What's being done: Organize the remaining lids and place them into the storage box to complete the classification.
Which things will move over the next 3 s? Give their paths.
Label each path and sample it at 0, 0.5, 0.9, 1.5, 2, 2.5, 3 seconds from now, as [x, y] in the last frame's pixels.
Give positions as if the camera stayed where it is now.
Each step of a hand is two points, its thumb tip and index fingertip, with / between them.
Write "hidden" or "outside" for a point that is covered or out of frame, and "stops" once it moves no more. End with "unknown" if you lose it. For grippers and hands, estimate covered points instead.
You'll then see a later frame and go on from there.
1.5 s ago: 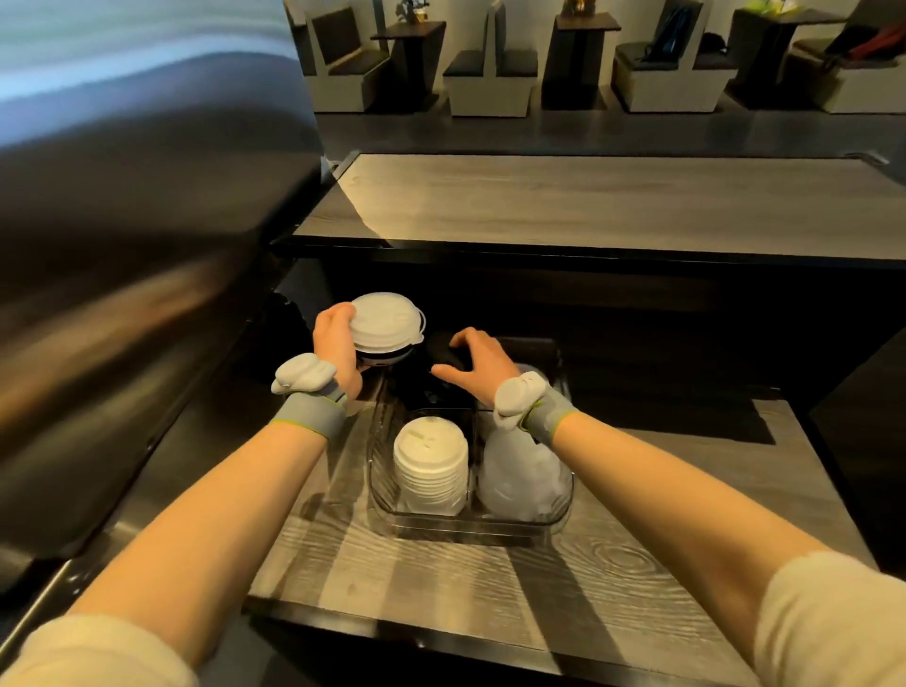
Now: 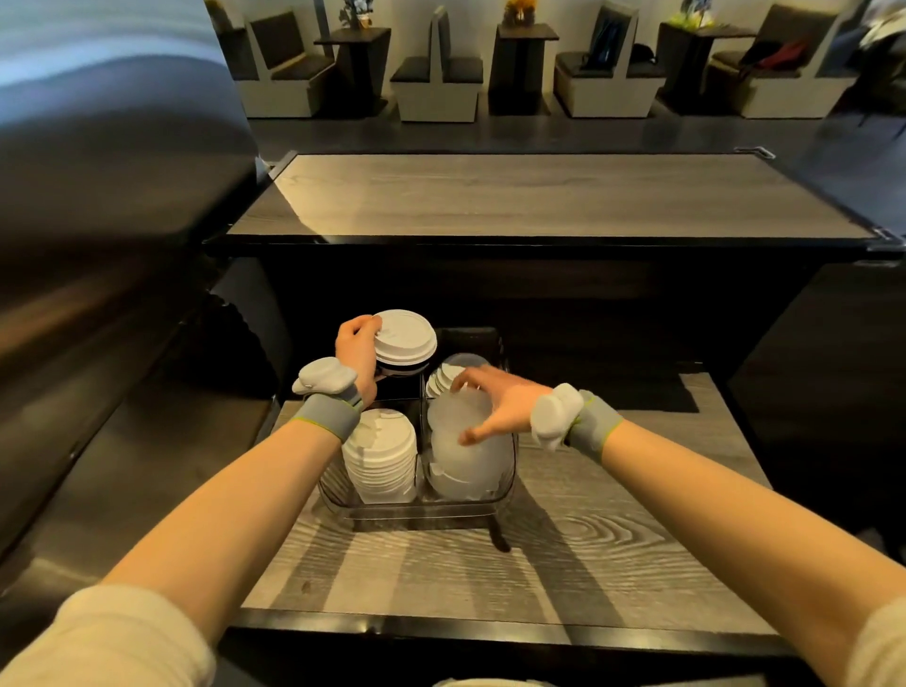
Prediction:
white cup lid: [402, 336] [431, 342] [433, 319] [453, 353] [424, 364] stops
black cup lid: [403, 367] [427, 377] [432, 348] [394, 324] [398, 325] [378, 316] [365, 353]
clear plastic lid: hidden hidden hidden [394, 342] [397, 352] [322, 319] [299, 328]
left hand: [377, 322]/[375, 320] [411, 324]/[413, 319] [408, 310]/[425, 310] [366, 312]/[369, 299] [363, 314]/[369, 302] [282, 316]/[288, 303] [261, 324]/[268, 306]
right hand: [460, 439]/[452, 389] [438, 363]/[452, 330] [436, 321]/[439, 314] [457, 372]/[466, 344] [393, 330]/[417, 296] [369, 319]/[391, 297] [361, 376]/[369, 325]

